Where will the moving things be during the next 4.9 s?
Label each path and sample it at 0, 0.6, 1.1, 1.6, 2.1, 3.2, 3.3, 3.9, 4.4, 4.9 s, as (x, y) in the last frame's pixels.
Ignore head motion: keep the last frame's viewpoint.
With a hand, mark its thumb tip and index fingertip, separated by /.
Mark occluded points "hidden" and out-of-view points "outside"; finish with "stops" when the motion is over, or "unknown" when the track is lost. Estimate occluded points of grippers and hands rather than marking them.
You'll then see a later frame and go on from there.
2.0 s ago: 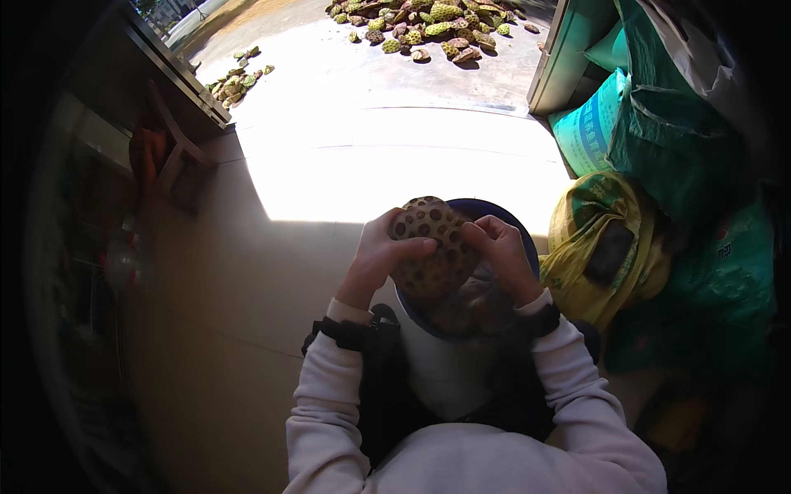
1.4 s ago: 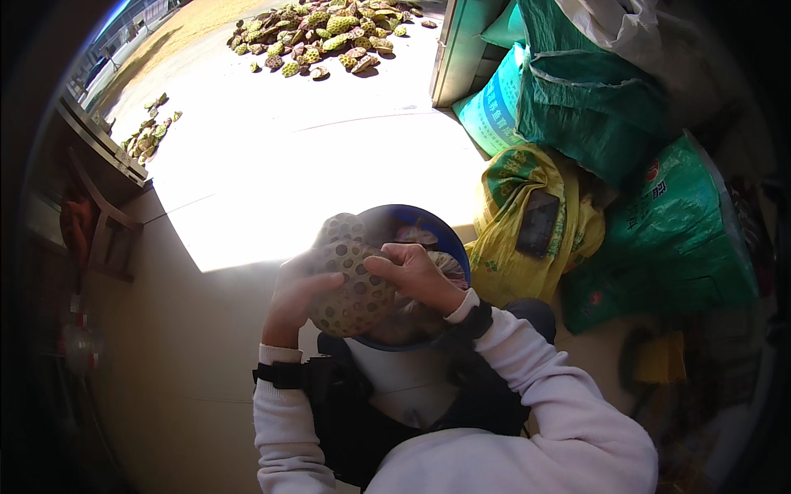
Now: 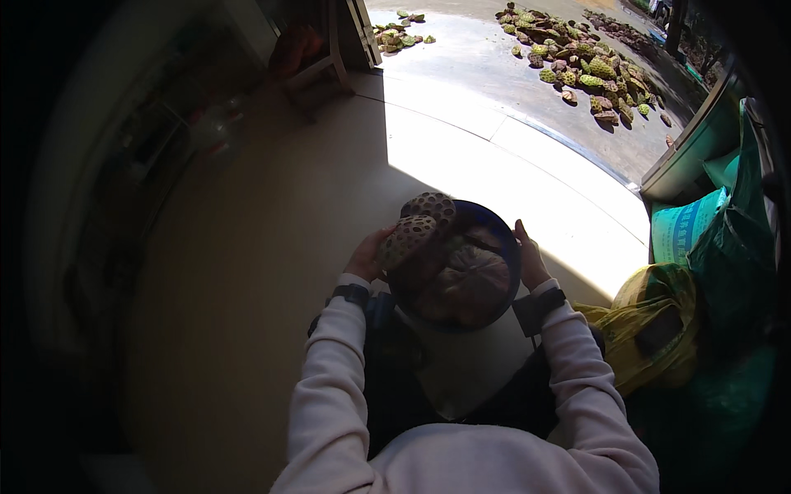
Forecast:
large lotus seed pod: (407, 242) (327, 253) (332, 237) (321, 247) (298, 273) (327, 283) (327, 284) (327, 256) (329, 260) (325, 251)
blue plastic basin of lotus pods: (454, 266) (408, 253) (411, 250) (367, 264) (355, 267) stops
left hand: (392, 224)/(405, 225) (303, 245)/(307, 234) (305, 230)/(312, 223) (300, 244)/(301, 235) (294, 273)/(288, 256) (323, 282)/(321, 259) (321, 282)/(319, 260) (322, 269)/(314, 247) (326, 272)/(322, 242) (324, 259)/(306, 238)
right hand: (517, 219)/(499, 232) (457, 227)/(459, 226) (469, 229)/(461, 234) (388, 225)/(394, 219) (306, 249)/(314, 256) (318, 247)/(319, 261) (317, 245)/(316, 261) (331, 226)/(344, 235) (339, 220)/(324, 234) (331, 235)/(350, 238)

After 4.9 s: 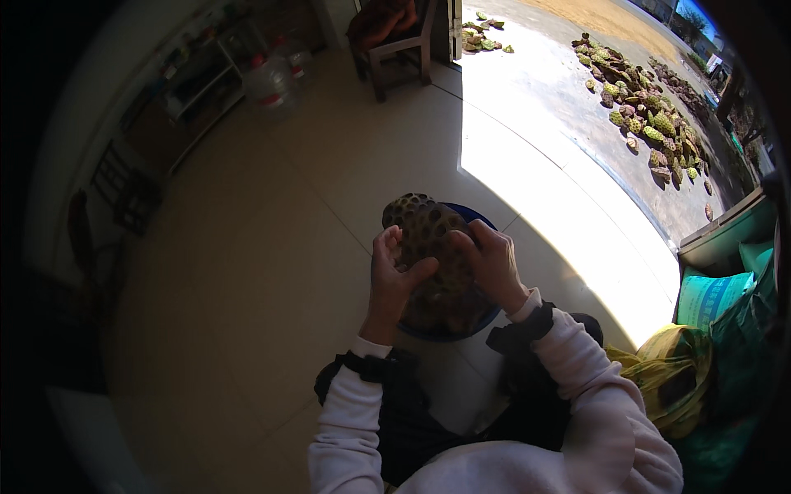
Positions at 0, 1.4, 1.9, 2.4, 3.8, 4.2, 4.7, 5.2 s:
large lotus seed pod: (436, 252) (432, 264) (426, 257) (432, 255) (437, 284) (433, 266) (444, 275) (438, 273)
left hand: (437, 262)/(407, 229) (436, 262)/(409, 234) (428, 254)/(397, 232) (437, 264)/(407, 227) (422, 261)/(420, 243) (422, 255)/(410, 232) (446, 272)/(430, 247) (437, 271)/(421, 243)
right hand: (453, 236)/(467, 243) (449, 239)/(449, 255) (441, 249)/(446, 248) (454, 259)/(454, 251) (440, 261)/(451, 270) (461, 239)/(458, 253) (456, 246)/(456, 252) (451, 253)/(459, 243)

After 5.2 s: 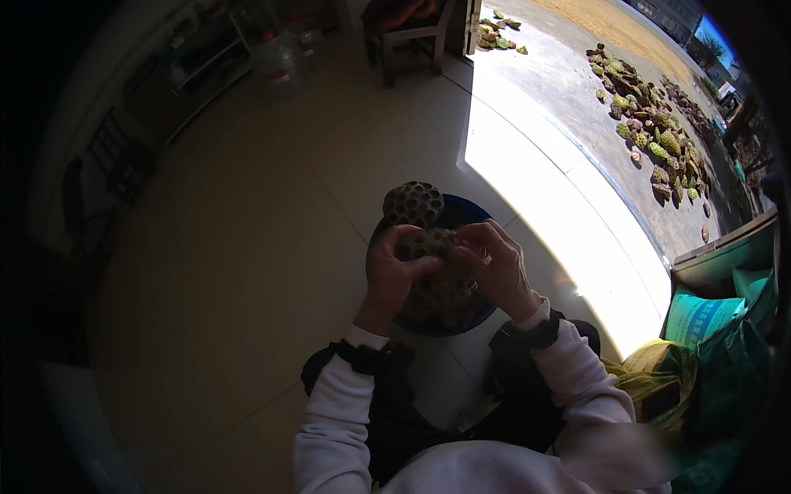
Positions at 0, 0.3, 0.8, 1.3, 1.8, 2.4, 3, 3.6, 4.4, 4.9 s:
large lotus seed pod: (439, 266) (443, 277) (441, 274) (432, 241) (443, 282) (446, 296) (449, 287) (442, 271) (439, 260) (400, 241)
left hand: (437, 263)/(424, 233) (440, 268)/(430, 237) (437, 262)/(424, 235) (410, 236)/(394, 223) (438, 264)/(434, 241) (436, 267)/(434, 237) (431, 256)/(424, 230) (433, 252)/(418, 236) (424, 243)/(411, 226) (359, 225)/(352, 215)
right hand: (455, 246)/(464, 237) (447, 260)/(458, 253) (448, 258)/(456, 247) (484, 214)/(469, 227) (450, 249)/(451, 252) (463, 242)/(442, 255) (460, 258)/(444, 244) (440, 261)/(461, 250) (473, 218)/(469, 230) (492, 209)/(477, 205)

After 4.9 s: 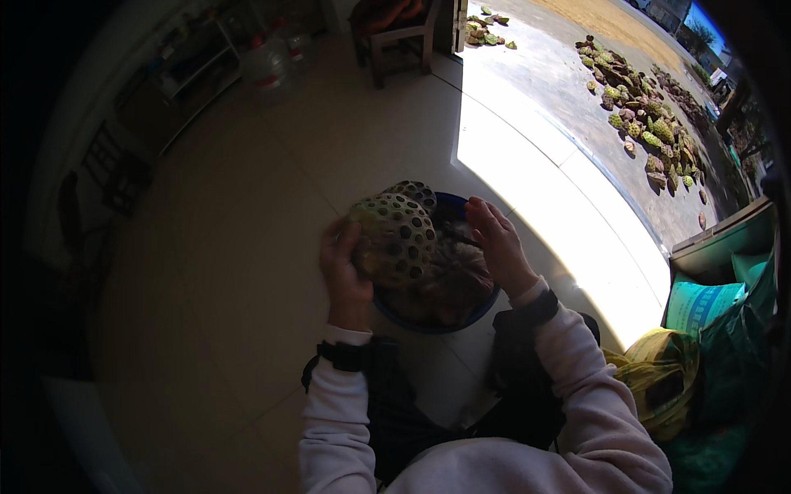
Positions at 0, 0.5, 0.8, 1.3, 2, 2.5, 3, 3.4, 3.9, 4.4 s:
large lotus seed pod: (393, 240) (435, 245) (435, 266) (437, 265) (437, 272) (439, 274) (430, 269) (431, 284) (425, 259) (430, 265)
left hand: (352, 226)/(345, 216) (403, 229)/(382, 212) (432, 258)/(414, 231) (434, 258)/(413, 227) (430, 259)/(417, 228) (432, 261)/(421, 232) (429, 253)/(416, 228) (428, 264)/(424, 238) (415, 249)/(401, 217) (440, 273)/(424, 219)
right hand: (484, 203)/(469, 201) (465, 218)/(453, 226) (460, 221)/(450, 239) (457, 226)/(453, 236) (464, 222)/(457, 229) (468, 216)/(464, 237) (432, 252)/(459, 257) (434, 258)/(453, 264) (472, 223)/(464, 230) (451, 252)/(453, 243)

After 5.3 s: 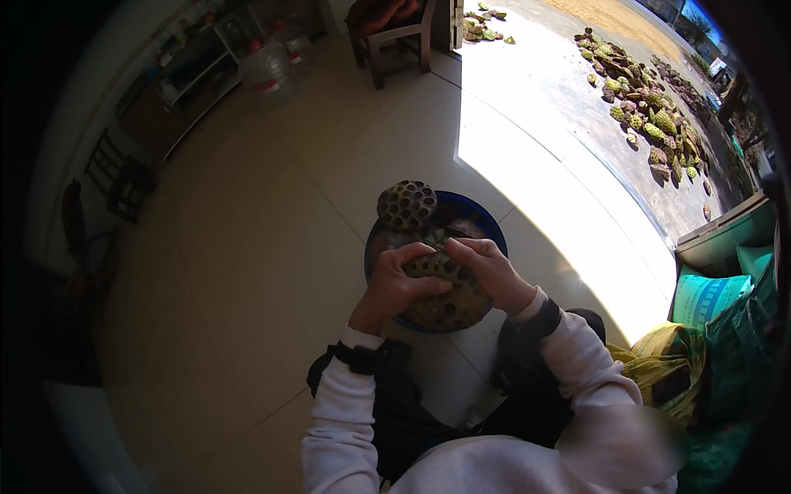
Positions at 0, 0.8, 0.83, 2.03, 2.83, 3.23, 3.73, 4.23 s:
large lotus seed pod: (442, 287) (432, 284) (431, 281) (414, 268) (439, 274) (434, 268) (446, 286) (442, 257)
left hand: (447, 288)/(442, 261) (431, 279)/(427, 256) (430, 277)/(425, 253) (404, 247)/(398, 233) (421, 248)/(402, 222) (429, 251)/(420, 239) (433, 259)/(434, 248) (427, 251)/(419, 229)
right hand: (451, 239)/(442, 261) (450, 233)/(455, 235) (451, 232)/(454, 234) (481, 210)/(468, 211) (452, 236)/(449, 240) (452, 231)/(446, 240) (457, 230)/(437, 244) (453, 234)/(455, 231)

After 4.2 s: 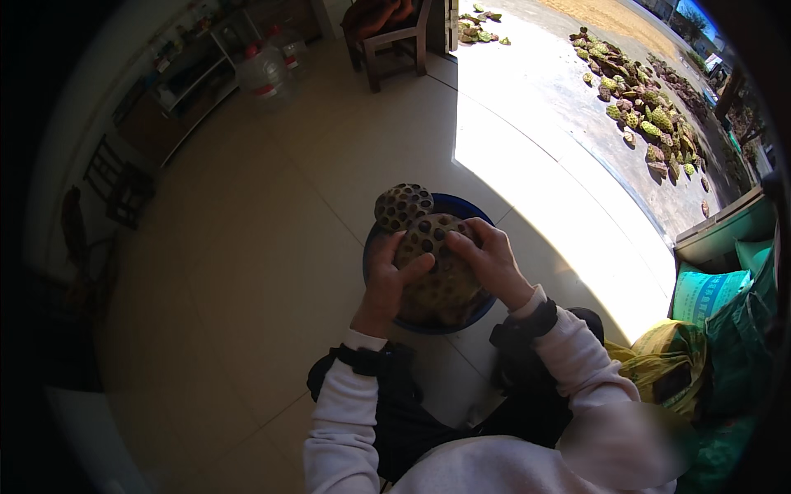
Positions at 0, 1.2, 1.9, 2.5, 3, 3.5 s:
left hand: (424, 253)/(416, 231) (446, 269)/(434, 233) (438, 266)/(423, 232) (423, 253)/(420, 233) (421, 251)/(409, 235) (433, 266)/(423, 246)
right hand: (449, 236)/(451, 233) (455, 231)/(454, 231) (457, 236)/(462, 220) (440, 257)/(451, 245) (453, 237)/(457, 237) (447, 238)/(452, 253)

